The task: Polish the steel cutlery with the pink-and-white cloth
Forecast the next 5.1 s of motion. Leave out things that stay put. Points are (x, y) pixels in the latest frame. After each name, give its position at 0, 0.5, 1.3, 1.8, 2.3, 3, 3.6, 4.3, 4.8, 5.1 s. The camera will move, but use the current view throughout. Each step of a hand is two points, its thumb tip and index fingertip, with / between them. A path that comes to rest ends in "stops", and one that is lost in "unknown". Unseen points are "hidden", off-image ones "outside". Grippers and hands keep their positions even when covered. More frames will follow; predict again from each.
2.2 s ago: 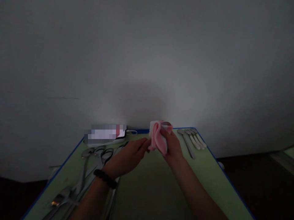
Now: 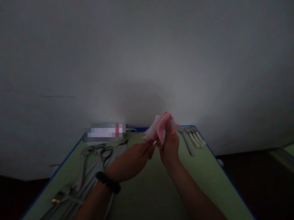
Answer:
pink-and-white cloth: (160, 128) (162, 128) (169, 163) (168, 129) (158, 128) (154, 131) (155, 165) (156, 167) (159, 161) (159, 153)
round steel spoon: (155, 142) (149, 139) (142, 151) (156, 140) (157, 136) (159, 131) (149, 151) (152, 150) (151, 146) (153, 144)
left hand: (156, 146)/(153, 158) (147, 145)/(141, 158) (133, 151)/(138, 150) (148, 146)/(150, 155) (149, 148)/(150, 155) (144, 142)/(143, 151) (149, 146)/(142, 156) (145, 145)/(143, 152) (145, 142)/(145, 150) (138, 145)/(146, 141)
right hand: (169, 124)/(159, 125) (168, 120)/(167, 128) (164, 156)/(159, 154) (174, 120)/(175, 131) (164, 122)/(164, 132) (159, 126)/(158, 135) (148, 157)/(153, 163) (153, 158)/(162, 164) (155, 153)/(161, 158) (161, 149)/(160, 151)

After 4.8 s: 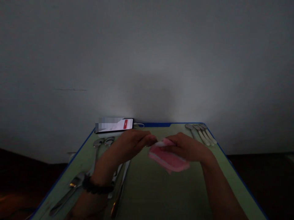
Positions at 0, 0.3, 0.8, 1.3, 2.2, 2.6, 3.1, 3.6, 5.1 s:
pink-and-white cloth: (168, 156) (169, 149) (172, 156) (171, 161) (178, 154) (178, 153) (177, 154) (175, 162) (167, 162)
round steel spoon: (160, 142) (162, 140) (170, 142) (166, 145) (166, 142) (167, 143) (167, 143) (166, 149) (162, 147)
left hand: (154, 137)/(153, 145) (147, 140)/(154, 136) (156, 147)/(161, 137) (151, 142)/(146, 152) (146, 134)/(147, 136) (146, 135)/(149, 137) (146, 134)/(148, 138) (156, 150)/(155, 153) (155, 141)/(151, 160)
right hand: (164, 148)/(170, 154) (170, 144)/(169, 146) (165, 146)/(170, 150) (165, 151)/(175, 155) (174, 147)/(179, 150) (174, 147)/(178, 150) (173, 147)/(176, 150) (167, 154)/(174, 157) (163, 153)/(168, 155)

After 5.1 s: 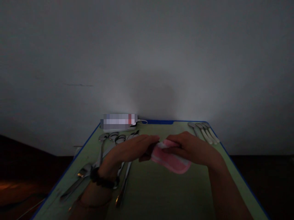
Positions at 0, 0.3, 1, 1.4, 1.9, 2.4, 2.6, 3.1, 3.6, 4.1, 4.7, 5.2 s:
pink-and-white cloth: (170, 158) (179, 147) (175, 150) (170, 156) (192, 162) (174, 160) (186, 155) (173, 146) (176, 122) (170, 122) (179, 122) (166, 127)
round steel spoon: (165, 144) (168, 144) (165, 141) (163, 140) (158, 141) (162, 143) (162, 136) (154, 121) (154, 128) (166, 133) stops
left hand: (159, 138)/(155, 156) (152, 147)/(152, 151) unknown
right hand: (167, 150)/(171, 152) (185, 139)/(177, 135) (173, 142)/(165, 139) (163, 142)/(163, 145) (178, 146)/(180, 152) (164, 146)/(168, 152) (174, 140)/(178, 147) (172, 131)/(173, 140) (183, 114)/(173, 110) (178, 118)/(169, 118) (186, 117)/(186, 128) (177, 122)/(168, 133)

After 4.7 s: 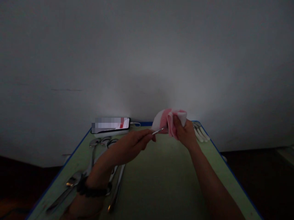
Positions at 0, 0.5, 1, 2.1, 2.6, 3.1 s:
pink-and-white cloth: (169, 122) (158, 128) (170, 121) (165, 122) (159, 124) (179, 117)
round steel spoon: (157, 131) (157, 133) (158, 132) (167, 129) (167, 123) (174, 135)
left hand: (154, 137)/(156, 142) (155, 140)/(157, 146) (154, 137)/(156, 146) (159, 141)/(159, 152) (161, 138)/(164, 143) (169, 146)/(164, 156)
right hand: (175, 117)/(176, 128) (167, 123)/(159, 134) (173, 118)/(172, 126) (174, 120)/(167, 130) (170, 121)/(161, 128) (184, 113)/(181, 114)

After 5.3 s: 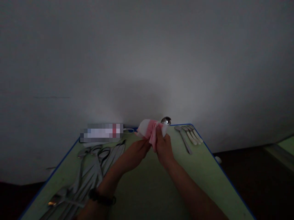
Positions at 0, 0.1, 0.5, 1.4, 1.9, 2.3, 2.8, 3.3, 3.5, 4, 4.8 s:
pink-and-white cloth: (151, 131) (149, 132) (159, 143) (159, 138) stops
round steel spoon: (154, 133) (151, 132) (142, 131) (185, 132) (185, 135) (183, 134) (183, 135) (183, 140) stops
long steel utensil: (81, 167) (81, 167) (81, 167) (81, 167) (81, 167) (81, 167) (81, 167) (81, 167) (81, 167) (86, 172) (94, 182)
left hand: (151, 143)/(150, 152) (147, 140)/(146, 150) (138, 137)/(136, 148) (160, 157)/(164, 145) (158, 163)/(161, 149) unknown
right hand: (159, 129)/(153, 137) (156, 130)/(153, 139) (157, 137)/(155, 130) (185, 133)/(184, 135) (183, 134)/(184, 134) (183, 135)/(183, 136) (183, 136)/(184, 137) (172, 137)/(172, 134) (158, 148)/(156, 142) (155, 150)/(154, 145) (156, 152)/(154, 145)

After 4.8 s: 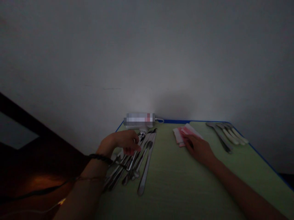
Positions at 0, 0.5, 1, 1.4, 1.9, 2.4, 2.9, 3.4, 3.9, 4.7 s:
long steel utensil: (134, 153) (128, 148) (132, 150) (132, 150) (132, 150) (132, 150) (132, 150) (132, 150) (132, 150) hidden
shiny steel spoon: (137, 150) (137, 150) (137, 150) (137, 150) (137, 150) (137, 150) (137, 150) (137, 150) (137, 150) (141, 141)
left hand: (141, 150)/(134, 151) (131, 148)/(125, 150) (122, 141)/(121, 142) (127, 145)/(121, 148) (136, 140)/(129, 144) (137, 147)/(130, 150) (135, 140)/(127, 147) (130, 146)/(125, 149) (136, 141)/(130, 143) (148, 138)/(145, 143)

